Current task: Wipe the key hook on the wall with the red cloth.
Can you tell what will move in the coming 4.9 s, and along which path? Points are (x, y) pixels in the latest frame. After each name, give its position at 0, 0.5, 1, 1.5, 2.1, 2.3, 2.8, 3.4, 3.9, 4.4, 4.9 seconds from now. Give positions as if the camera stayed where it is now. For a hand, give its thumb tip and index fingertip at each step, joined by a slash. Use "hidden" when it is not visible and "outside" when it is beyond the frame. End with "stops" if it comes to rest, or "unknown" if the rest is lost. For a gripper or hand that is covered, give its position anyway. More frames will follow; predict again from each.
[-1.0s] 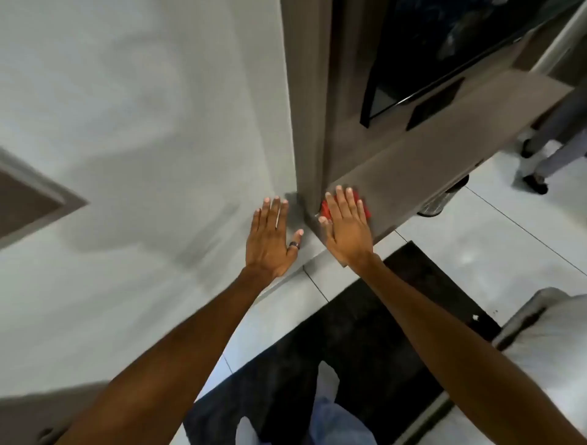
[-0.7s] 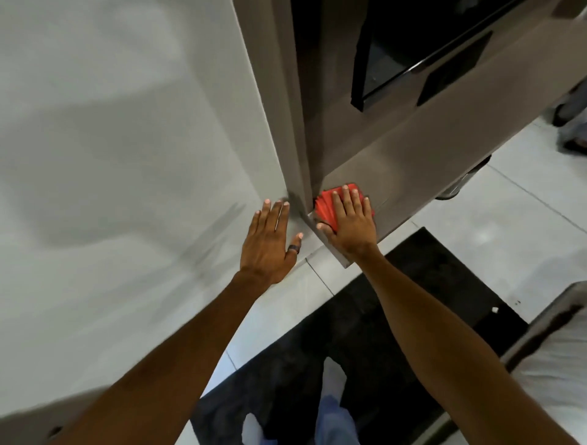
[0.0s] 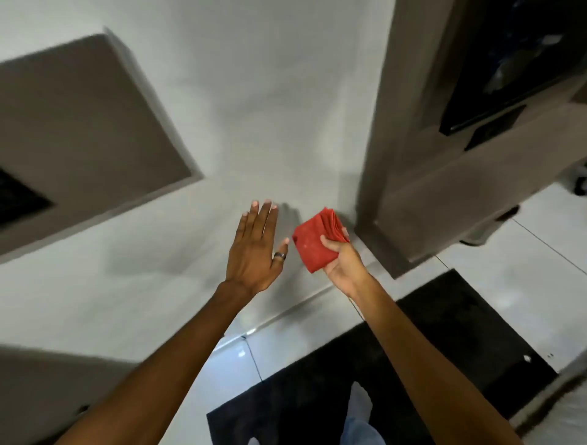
red folded cloth: (319, 239) outside outside outside outside outside outside outside outside outside outside
left hand: (285, 239)/(272, 208) outside outside outside outside outside outside outside outside outside outside
right hand: (316, 240)/(319, 223) outside outside outside outside outside outside outside outside outside outside

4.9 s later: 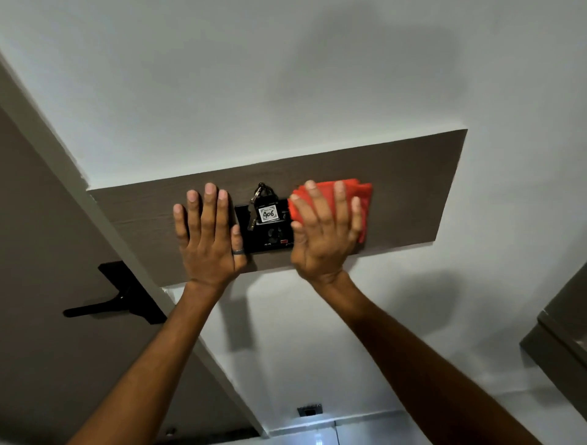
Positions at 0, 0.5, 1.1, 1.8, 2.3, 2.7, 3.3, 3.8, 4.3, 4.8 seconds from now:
red folded cloth: (331, 207) (358, 204) (312, 204) (269, 225) (279, 234) (280, 230) (337, 232) (309, 219) (308, 207) (323, 219)
right hand: (299, 216)/(298, 189) (329, 211)/(338, 185) (286, 214)/(295, 184) (244, 234)/(250, 207) (261, 243)/(266, 214) (254, 228)/(267, 209) (324, 231)/(335, 213) (285, 225)/(294, 200) (279, 208)/(286, 184) (298, 228)/(304, 202)

